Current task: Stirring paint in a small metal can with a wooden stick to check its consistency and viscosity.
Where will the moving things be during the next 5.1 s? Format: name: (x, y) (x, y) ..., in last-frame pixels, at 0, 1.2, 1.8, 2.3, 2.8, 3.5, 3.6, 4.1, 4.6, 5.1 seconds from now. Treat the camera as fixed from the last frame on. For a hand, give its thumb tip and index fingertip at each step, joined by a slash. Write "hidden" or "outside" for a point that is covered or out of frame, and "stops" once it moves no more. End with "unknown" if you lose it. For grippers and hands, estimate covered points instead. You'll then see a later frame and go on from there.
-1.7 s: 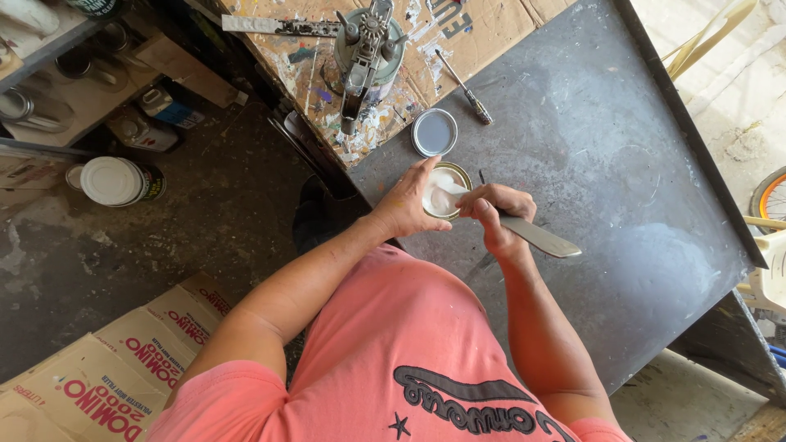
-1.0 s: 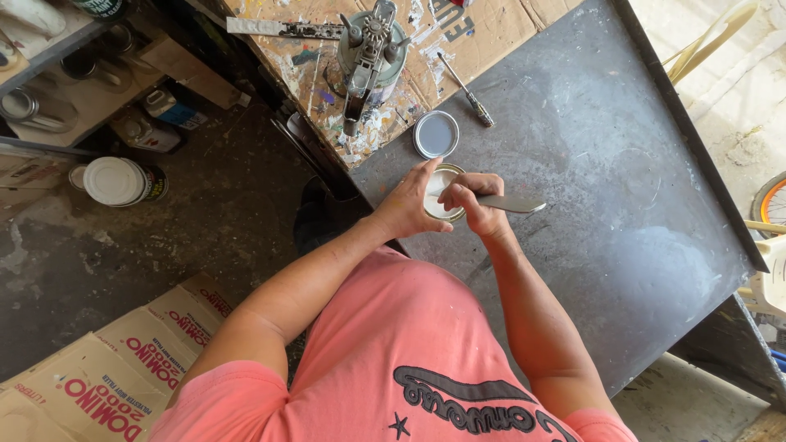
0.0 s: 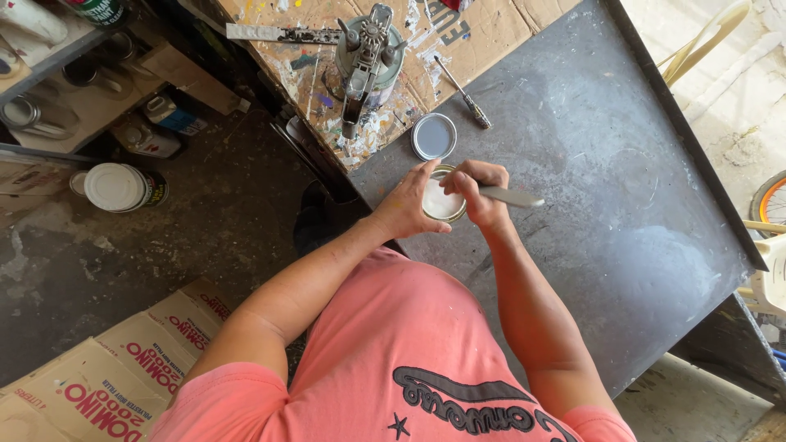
flat stirring stick: (491, 192) (471, 191) (518, 200) (481, 191) (492, 195) (469, 203) (469, 192) (486, 222) (478, 217) (477, 205)
right hand: (452, 170)/(452, 195) (445, 170)/(448, 193) (505, 173)/(490, 200) (461, 168)/(457, 192) (468, 182)/(465, 206) (447, 180)/(456, 200) (445, 172)/(452, 195) (464, 206)/(480, 227) (452, 197)/(460, 211) (452, 193)/(470, 210)

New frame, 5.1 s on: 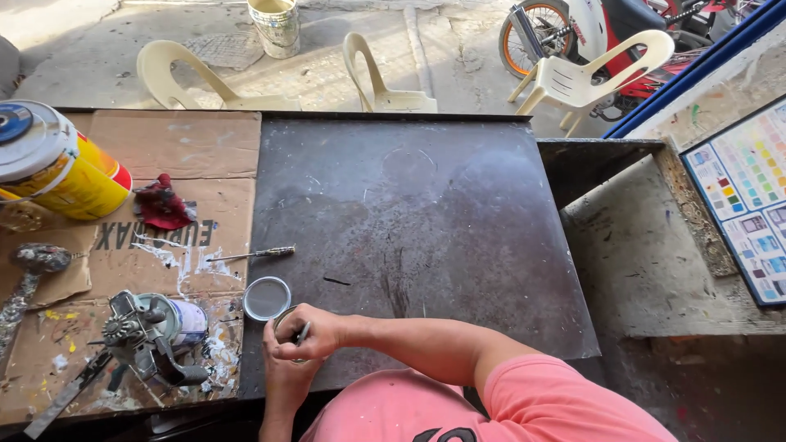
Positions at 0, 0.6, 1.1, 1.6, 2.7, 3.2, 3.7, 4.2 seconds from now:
flat stirring stick: (301, 334) (308, 331) (294, 302) (333, 285) (294, 319) (294, 331) (293, 307) (330, 300)
right hand: (274, 351)/(301, 342) (264, 351)/(285, 359) (259, 312)/(279, 329) (317, 262)/(322, 293) (269, 355)/(293, 353) (257, 365)/(288, 360) (258, 324)/(282, 336) (306, 288)/(321, 315)

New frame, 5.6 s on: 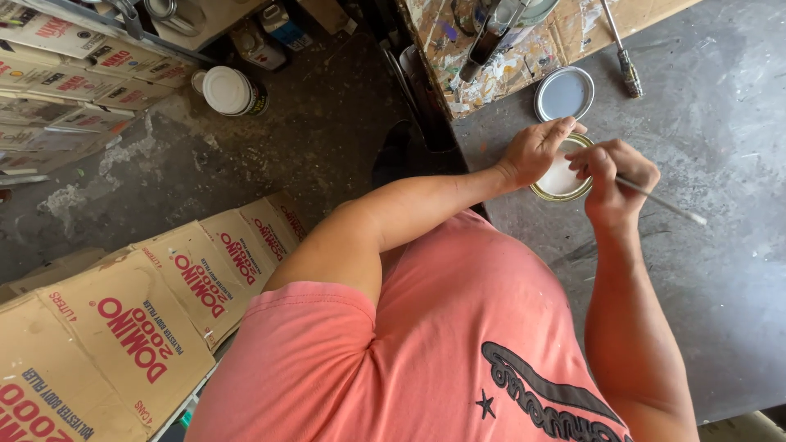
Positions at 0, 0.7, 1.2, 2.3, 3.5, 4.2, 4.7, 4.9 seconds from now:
flat stirring stick: (631, 184) (655, 225) (641, 158) (649, 190) (613, 186) (647, 181) (614, 187) (609, 162)
left hand: (568, 121)/(583, 135) (571, 126)/(581, 111) (568, 211)/(577, 117) (563, 208)/(573, 123) (564, 209)/(573, 121) (568, 208)/(577, 122) (554, 202)/(579, 121) (571, 206)/(580, 139)
right hand: (598, 149)/(573, 168) (645, 185)/(617, 212) (599, 125)/(584, 154) (610, 152)/(584, 168) (580, 154)/(576, 182) (642, 141)/(614, 175) (601, 156)/(598, 184) (593, 136)/(598, 170)

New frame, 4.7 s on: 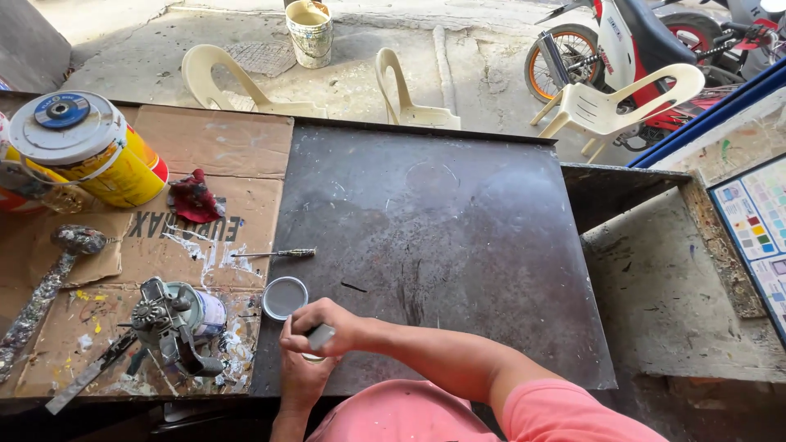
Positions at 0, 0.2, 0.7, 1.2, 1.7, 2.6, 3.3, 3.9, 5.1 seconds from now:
flat stirring stick: (316, 335) (304, 326) (346, 305) (321, 318) (315, 309) (314, 311) (341, 320) (322, 300) (339, 282)
right hand: (283, 342)/(310, 343) (277, 334)/(308, 333) (315, 303)/(326, 327) (285, 328)/(318, 324) (288, 332)/(304, 343) (282, 324)/(307, 329) (302, 332)/(317, 345) (292, 299)/(309, 321) (323, 273)/(322, 299)

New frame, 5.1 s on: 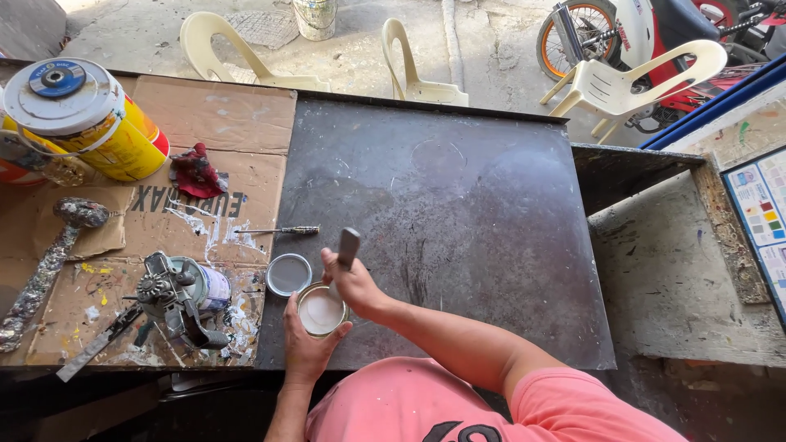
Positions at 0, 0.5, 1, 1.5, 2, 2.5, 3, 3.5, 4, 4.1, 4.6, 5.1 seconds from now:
flat stirring stick: (343, 259) (350, 296) (332, 275) (364, 270) (328, 293) (336, 260) (377, 266) (365, 277) (307, 290) (306, 282) (362, 272) (316, 292)
right hand: (326, 250)/(325, 275) (319, 298)/(324, 312) (295, 278)/(308, 298) (351, 246)/(351, 275) (289, 300)/(306, 317) (310, 253)/(321, 274) (370, 240)/(367, 266) (346, 261)/(352, 290) (278, 297)/(299, 310) (278, 287)/(299, 303) (342, 255)/(344, 284) (281, 304)/(303, 317)

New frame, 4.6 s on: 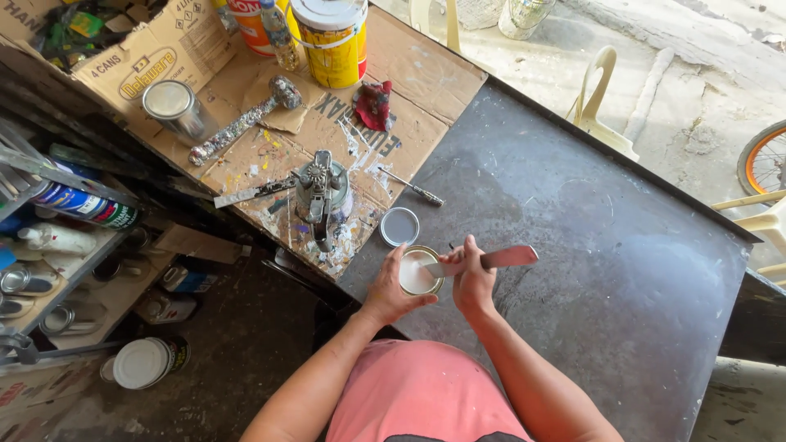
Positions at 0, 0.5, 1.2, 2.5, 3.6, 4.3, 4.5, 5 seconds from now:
flat stirring stick: (479, 262) (440, 254) (450, 240) (417, 248) (450, 277) (429, 244) (434, 248) (455, 292)
left hand: (438, 302)/(404, 243) (434, 298)/(402, 244) (436, 302)/(403, 244) (435, 296)/(412, 244) (422, 295)/(402, 245) (435, 300)/(405, 248) (436, 300)/(404, 246) (423, 302)/(402, 246)
right hand: (470, 237)/(457, 262) (408, 246)/(416, 268) (429, 227)/(424, 252) (397, 244)/(412, 264) (423, 267)/(439, 285) (403, 242)/(415, 264) (410, 251)/(416, 273) (425, 279)/(438, 300)

